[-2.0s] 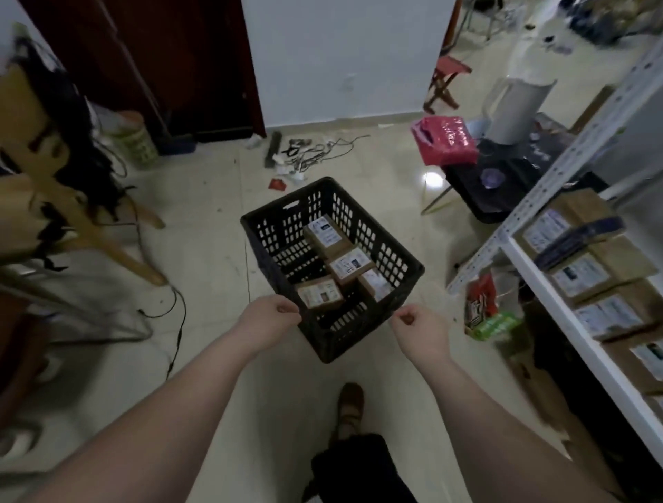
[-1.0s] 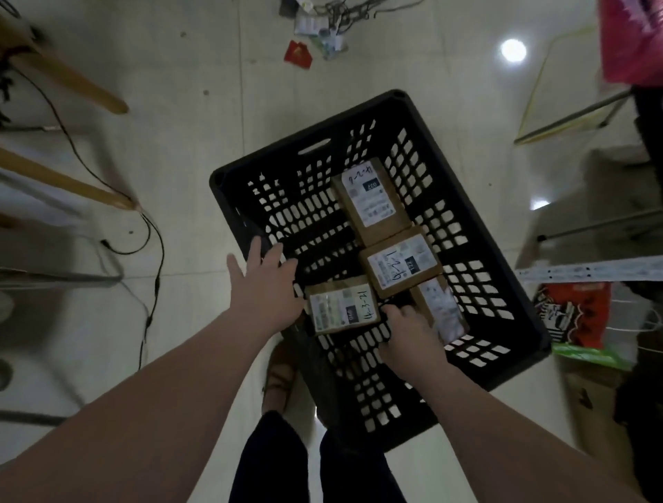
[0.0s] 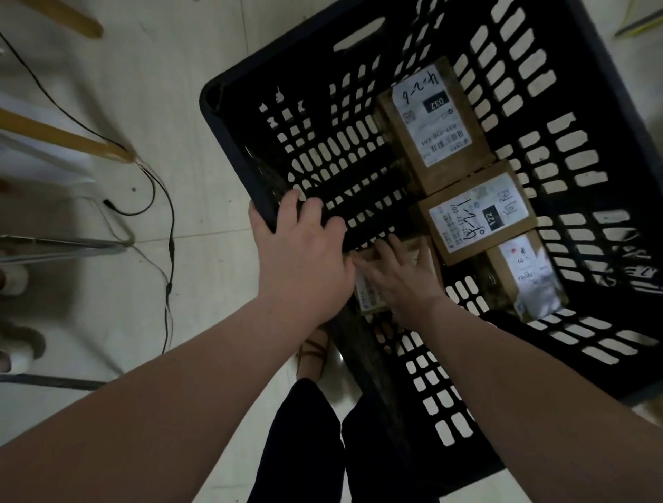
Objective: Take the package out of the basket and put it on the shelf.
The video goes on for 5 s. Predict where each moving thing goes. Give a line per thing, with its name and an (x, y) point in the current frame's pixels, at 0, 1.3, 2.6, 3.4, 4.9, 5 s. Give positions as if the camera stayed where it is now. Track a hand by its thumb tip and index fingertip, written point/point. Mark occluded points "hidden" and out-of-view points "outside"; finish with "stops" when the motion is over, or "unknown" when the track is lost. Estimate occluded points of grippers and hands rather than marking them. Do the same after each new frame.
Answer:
taped cardboard box labeled 060, 4-3-21: (392, 274) hidden hidden hidden outside outside

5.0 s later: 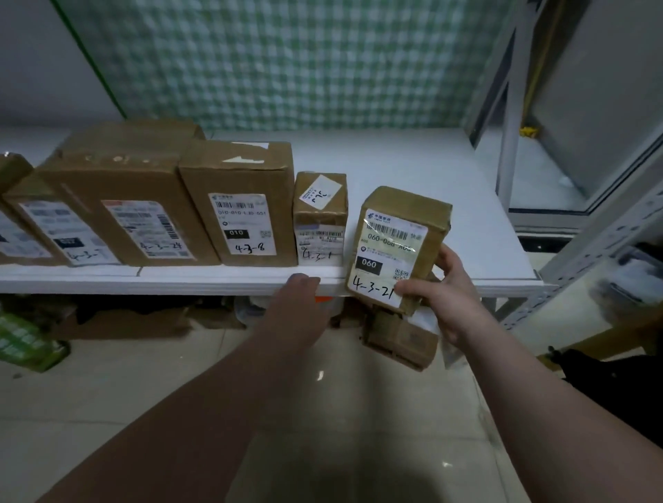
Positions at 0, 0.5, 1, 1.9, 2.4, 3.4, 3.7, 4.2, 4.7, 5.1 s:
taped cardboard box labeled 060, 4-3-21: (398, 250) (395, 237) (390, 226) (384, 218) (376, 230) stops
left hand: (333, 306)/(319, 285) (327, 291)/(318, 285) stops
right hand: (395, 289)/(422, 247) (387, 275)/(419, 230) (382, 261)/(413, 225) (381, 257)/(399, 238) (384, 260)/(412, 239) outside unknown

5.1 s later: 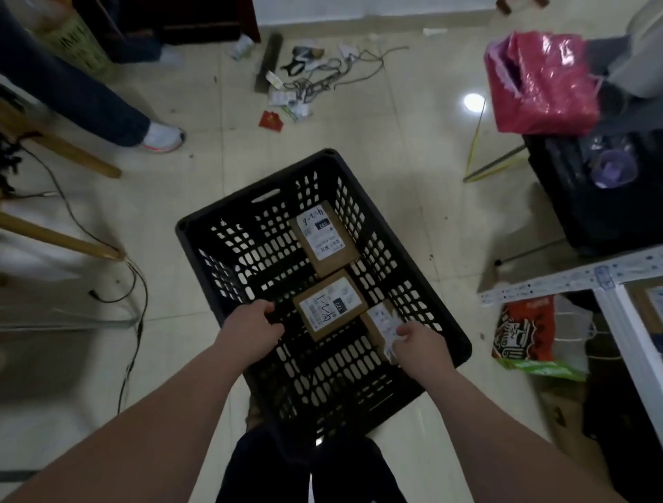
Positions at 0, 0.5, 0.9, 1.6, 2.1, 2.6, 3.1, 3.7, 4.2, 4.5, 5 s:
cardboard box labeled 122, 4-2-1: (330, 304) (330, 304) (336, 302) (342, 277) (454, 271) outside hidden hidden hidden hidden hidden
left hand: (282, 320)/(272, 301) (318, 338)/(299, 290) (330, 339)/(311, 278) (308, 324)/(314, 227) (442, 313)/(400, 216) outside unknown
right hand: (400, 342)/(395, 328) (376, 358)/(378, 352) (367, 359)/(373, 346) (378, 268)/(372, 277) (454, 342)/(436, 301) unknown

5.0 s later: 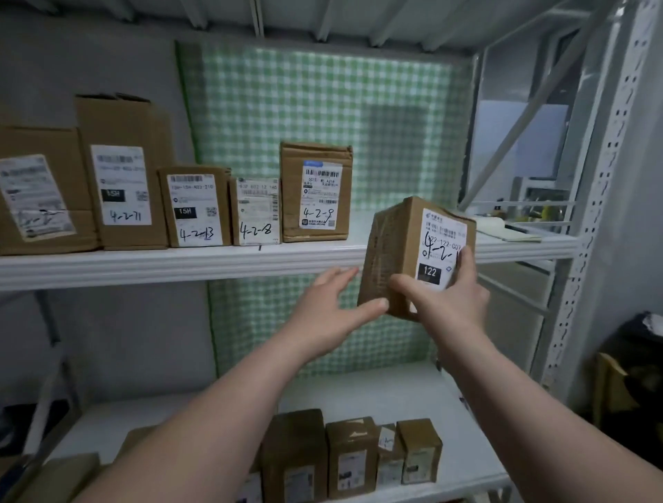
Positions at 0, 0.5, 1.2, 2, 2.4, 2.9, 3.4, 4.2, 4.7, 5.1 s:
cardboard box labeled 122, 4-2-1: (417, 258) (397, 205) (388, 201) (382, 200) stops
left hand: (387, 303)/(361, 260) (346, 259)/(337, 252) (347, 258)/(337, 253) (347, 258)/(337, 253) (348, 257)/(336, 251) (334, 284)/(330, 251) outside unknown
right hand: (395, 274)/(459, 236) (368, 221)/(421, 186) (357, 223)/(404, 189) (354, 224)/(401, 189) (355, 229)/(395, 193) (360, 247)/(364, 233) (97, 498)/outside unknown

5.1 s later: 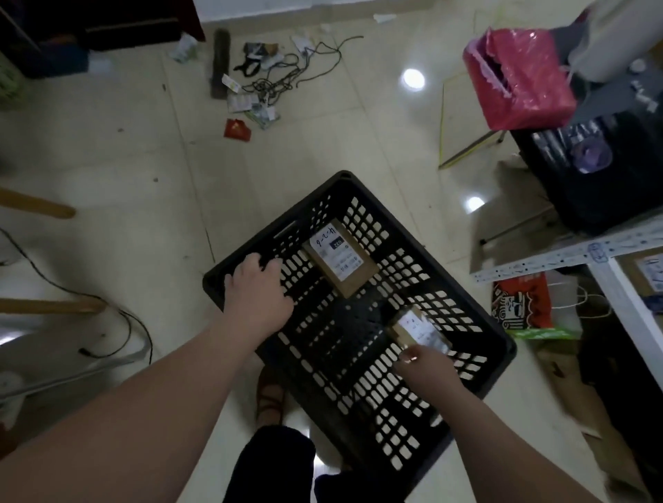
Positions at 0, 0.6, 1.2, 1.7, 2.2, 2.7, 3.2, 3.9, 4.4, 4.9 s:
cardboard box labeled 032, 4-2-6: (340, 256) (340, 256) (341, 256) (365, 272) (618, 248) hidden hidden hidden hidden hidden
left hand: (289, 292)/(278, 254) (293, 248)/(292, 199) (297, 250)/(294, 201) (346, 305)/(385, 233) (533, 318)/(641, 158) unknown
right hand: (395, 359)/(397, 355) (349, 281)/(376, 256) (332, 291)/(363, 247) (366, 328)/(388, 249) (593, 332)/outside unknown

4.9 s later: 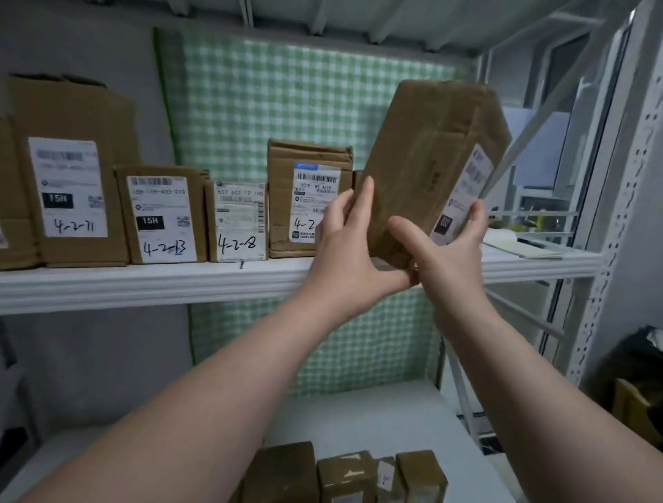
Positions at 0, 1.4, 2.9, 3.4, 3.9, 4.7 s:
cardboard box labeled 032, 4-2-6: (435, 171) (455, 200) hidden hidden hidden hidden
left hand: (416, 274)/(365, 176) (383, 291)/(370, 256) unknown
right hand: (389, 221)/(472, 190) (420, 223)/(470, 204) unknown

